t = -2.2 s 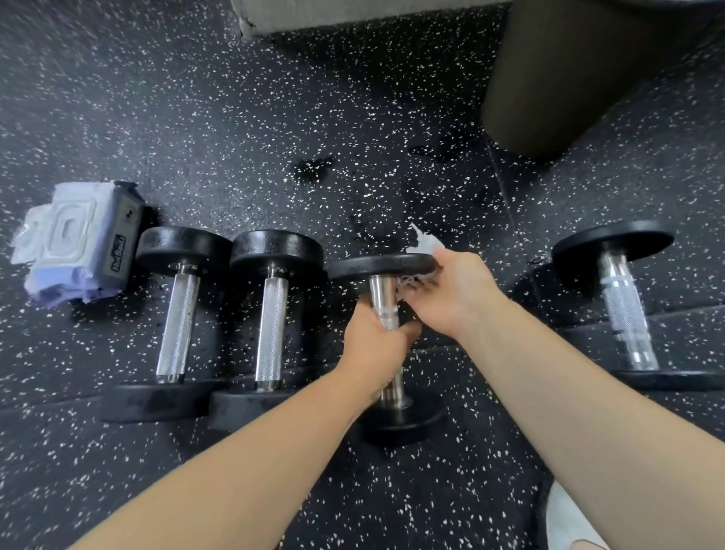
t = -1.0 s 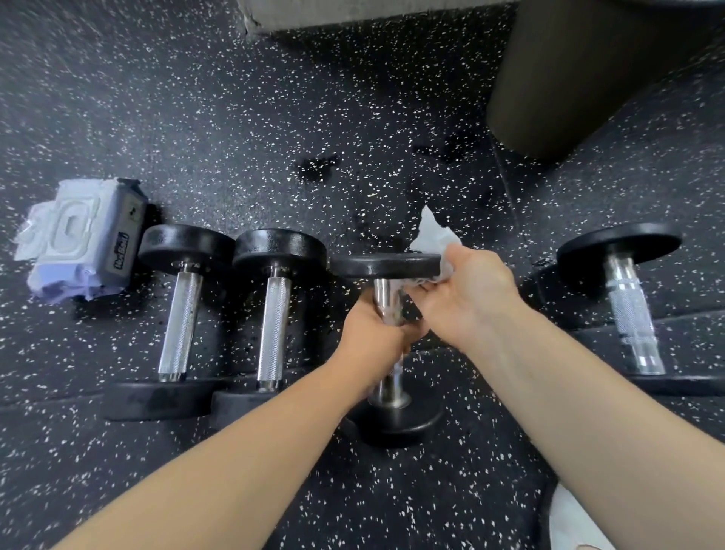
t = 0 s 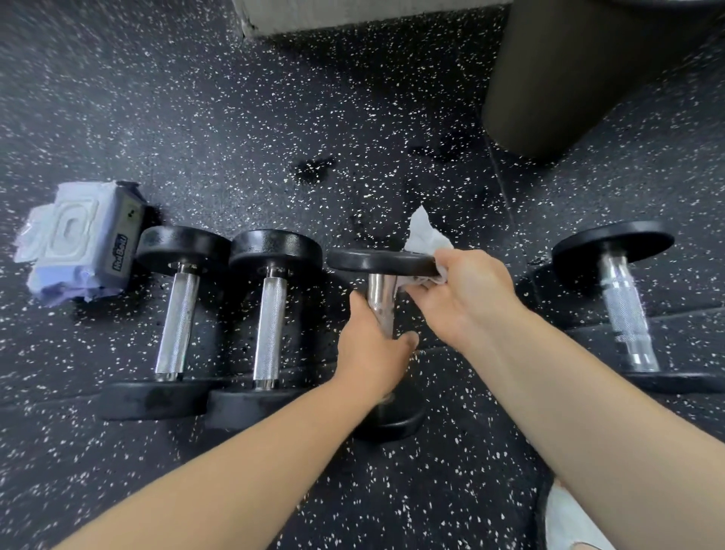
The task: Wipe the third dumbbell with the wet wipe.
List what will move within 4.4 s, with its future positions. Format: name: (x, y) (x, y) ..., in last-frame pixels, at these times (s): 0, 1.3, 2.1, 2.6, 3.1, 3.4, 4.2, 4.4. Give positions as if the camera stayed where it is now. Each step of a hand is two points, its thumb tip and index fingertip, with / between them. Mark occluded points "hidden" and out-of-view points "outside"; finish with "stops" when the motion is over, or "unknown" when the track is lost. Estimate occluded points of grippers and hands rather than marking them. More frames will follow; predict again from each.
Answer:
small black dumbbell with chrome handle: (382, 336) (391, 327) (386, 328) (388, 326) (390, 331) (385, 344) (404, 365) (405, 365)
white wet wipe: (425, 242) (463, 253) (426, 215) (356, 232) (451, 232) (437, 273) (458, 287) (428, 268)
left hand: (417, 327)/(380, 301) (435, 311)/(412, 314) (412, 310)/(409, 318) (408, 309)/(414, 303) (420, 315)/(409, 319) (419, 332)/(402, 337) (440, 362)/(422, 358) (440, 365)/(421, 359)
right hand: (423, 265)/(413, 252) (474, 259)/(466, 220) (425, 265)/(415, 224) (408, 269)/(372, 243) (441, 277)/(431, 230) (433, 261)/(420, 262) (446, 283)/(432, 281) (436, 268)/(411, 272)

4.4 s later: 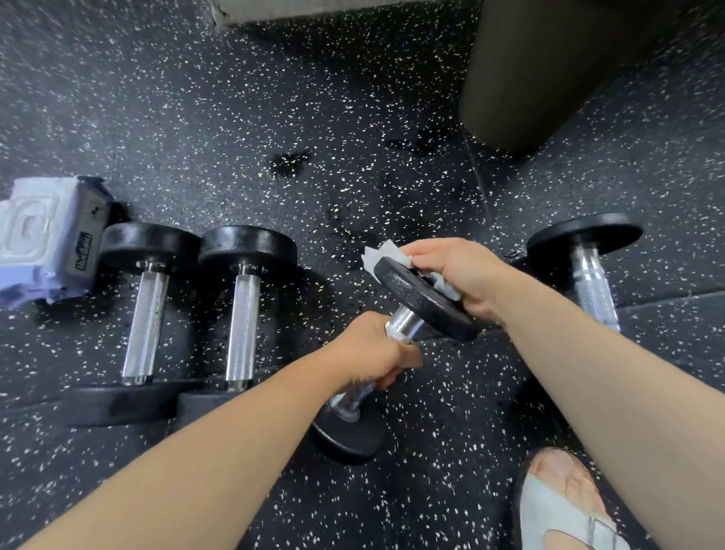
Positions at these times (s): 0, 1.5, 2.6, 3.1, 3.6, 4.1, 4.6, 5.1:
small black dumbbell with chrome handle: (381, 362) (374, 361) (366, 350) (361, 352) (364, 352) (355, 341) (361, 353) (361, 349)
white wet wipe: (402, 263) (345, 287) (453, 307) (361, 272) (425, 272) (430, 249) (368, 252) (377, 254)
left hand: (415, 360)/(396, 355) (410, 359)/(397, 358) (401, 340)/(382, 335) (393, 339)/(382, 339) (399, 339)/(378, 337) (385, 331)/(368, 326) (392, 342)/(375, 337) (394, 340)/(378, 337)
right hand: (410, 262)/(385, 267) (378, 284)/(352, 299) (443, 297)/(433, 299) (354, 275)/(328, 259) (412, 272)/(441, 316) (455, 234)/(414, 231) (368, 266)/(338, 253) (401, 259)/(367, 262)

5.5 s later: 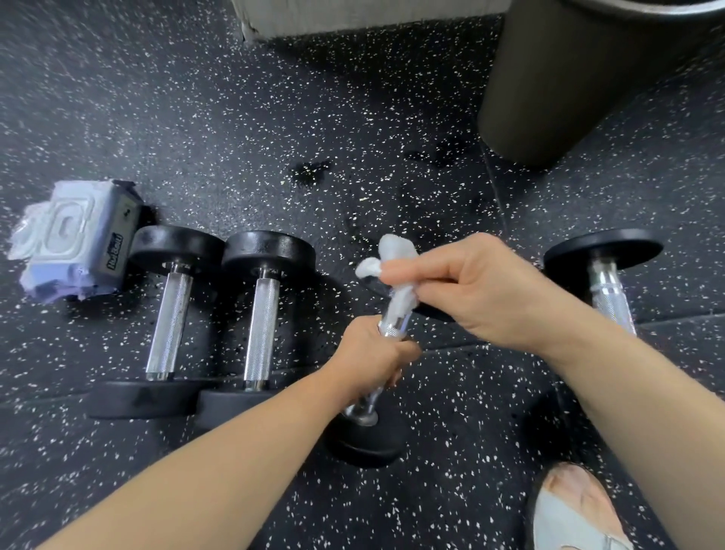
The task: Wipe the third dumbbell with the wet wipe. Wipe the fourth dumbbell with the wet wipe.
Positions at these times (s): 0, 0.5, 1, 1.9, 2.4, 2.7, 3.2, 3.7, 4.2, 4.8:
small black dumbbell with chrome handle: (381, 359) (382, 359) (375, 351) (375, 324) (361, 322) (365, 328) (363, 325) stops
small black dumbbell with chrome handle: (614, 313) (614, 313) (614, 313) (614, 313) (614, 313) (614, 313) (612, 316) (560, 317) (477, 317) (486, 317)
white wet wipe: (394, 270) (424, 279) (441, 301) (433, 292) (459, 300) (576, 288) (600, 330) (570, 327) (502, 325) (502, 303)
left hand: (411, 351)/(397, 347) (416, 348)/(396, 345) (400, 344)/(393, 344) (400, 313)/(391, 313) (377, 306)/(346, 274) (422, 289)/(415, 262) (426, 299)/(417, 264) (553, 335)/(565, 329) (472, 332)/(485, 326) (467, 329)/(471, 306)
right hand: (411, 288)/(376, 280) (454, 289)/(445, 304) (454, 287)/(453, 299) (435, 290)/(432, 297) (480, 308)/(466, 307) (607, 276)/(603, 280) (611, 314)/(606, 319) (572, 325)/(557, 320) (510, 316)/(504, 324) (516, 294)/(490, 281)

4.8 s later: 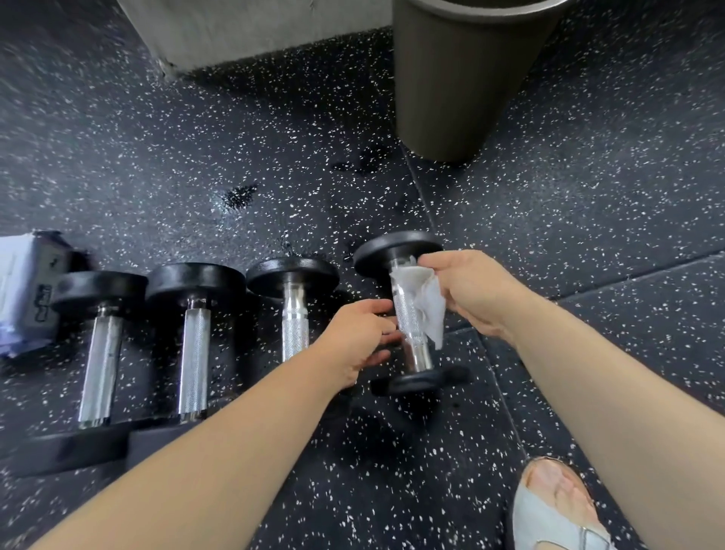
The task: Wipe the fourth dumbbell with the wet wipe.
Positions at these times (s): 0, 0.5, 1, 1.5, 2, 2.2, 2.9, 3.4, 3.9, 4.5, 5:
small black dumbbell with chrome handle: (409, 315) (398, 316) (388, 318) (388, 317) (389, 318) (391, 319) (431, 321) (388, 318) (379, 318) (435, 318) (412, 323)
white wet wipe: (421, 299) (396, 281) (393, 296) (398, 335) (388, 306) (392, 309) (432, 314) (390, 352) (383, 338) (434, 335) (412, 302)
left hand: (393, 329)/(398, 305) (396, 344)/(399, 316) (386, 347)/(389, 319) (383, 342)/(382, 319) (396, 346)/(384, 330) (414, 343)/(386, 327) (427, 347)/(438, 327) (365, 359)/(402, 336) (350, 355)/(362, 312) (427, 359)/(449, 324) (391, 343)/(422, 330)
right hand: (431, 289)/(409, 280) (399, 277)/(404, 273) (405, 291)/(399, 293) (405, 339)/(406, 347) (387, 294)/(381, 301) (388, 301)/(382, 308) (431, 306)/(430, 321) (396, 341)/(400, 355) (379, 326)/(375, 338) (430, 325)/(427, 333) (413, 291)/(404, 288)

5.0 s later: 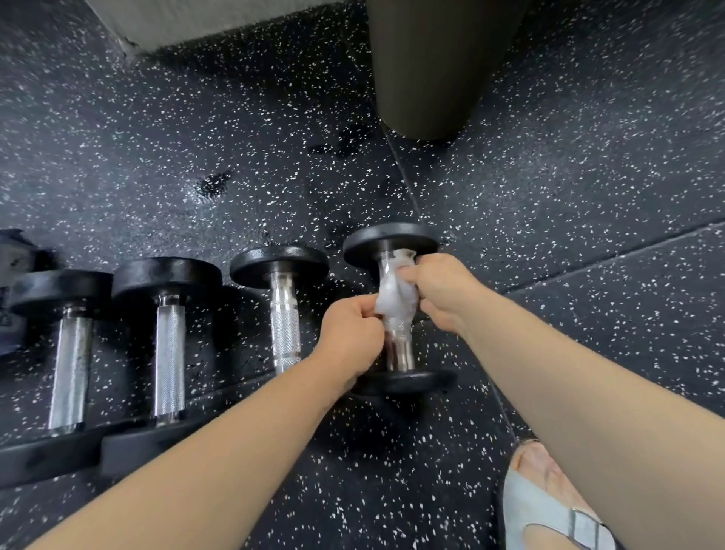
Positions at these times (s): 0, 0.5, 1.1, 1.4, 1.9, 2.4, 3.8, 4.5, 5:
small black dumbbell with chrome handle: (397, 311) (380, 312) (377, 311) (377, 311) (375, 311) (380, 312) (396, 302) (391, 307) (377, 312)
white wet wipe: (397, 289) (381, 301) (382, 340) (372, 285) (398, 339) (448, 318) (443, 261) (445, 260) (430, 226)
left hand: (376, 332)/(407, 318) (344, 329)/(356, 295) (337, 332)/(350, 299) (342, 324)/(363, 299) (374, 285)/(374, 304) (392, 281)/(384, 286) (408, 280)/(402, 254) (430, 300)/(411, 275) (411, 290)/(386, 280)
right hand: (397, 277)/(388, 275) (378, 291)/(370, 287) (374, 330)/(371, 332) (363, 268)/(361, 273) (409, 341)/(399, 349) (454, 309)/(444, 302) (451, 238)/(443, 228) (451, 234)/(441, 224) (433, 230)/(411, 222)

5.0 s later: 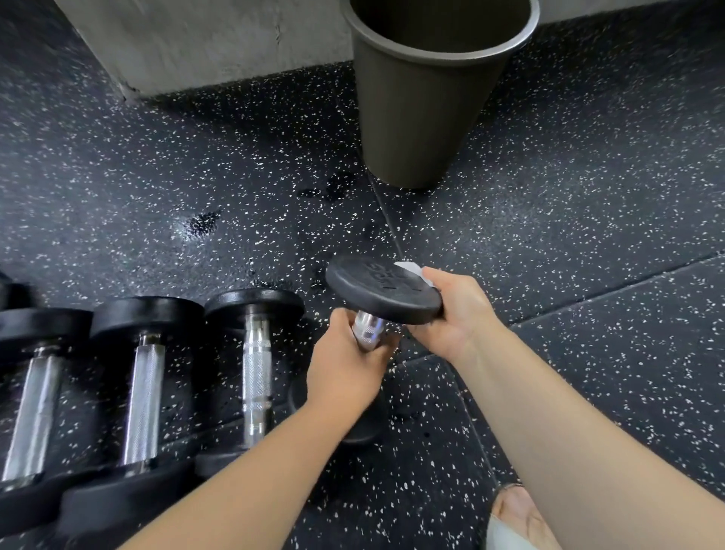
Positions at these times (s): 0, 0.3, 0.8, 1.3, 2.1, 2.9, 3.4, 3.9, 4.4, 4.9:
small black dumbbell with chrome handle: (360, 354) (373, 357) (373, 359) (376, 353) (370, 360) (359, 361) (368, 362) (348, 352) (360, 360) (375, 359)
white wet wipe: (411, 271) (432, 295) (418, 292) (429, 308) (422, 312) (426, 321) (431, 301) (424, 320) (436, 314) (436, 300)
left hand: (394, 332)/(369, 322) (402, 326)/(385, 315) (402, 343)/(395, 331) (399, 343)/(391, 336) (389, 349)/(392, 327) (390, 343)/(370, 303) (391, 346)/(392, 320) (373, 334)/(369, 308) (384, 341)/(375, 340) (397, 339)/(388, 320)
right hand: (414, 276)/(393, 267) (427, 283)/(413, 270) (414, 278)/(405, 269) (424, 281)/(416, 275) (424, 285)/(423, 284) (422, 295)/(415, 291) (422, 273)/(405, 270) (424, 290)/(416, 284) (426, 283)/(410, 276) (426, 276)/(413, 267)

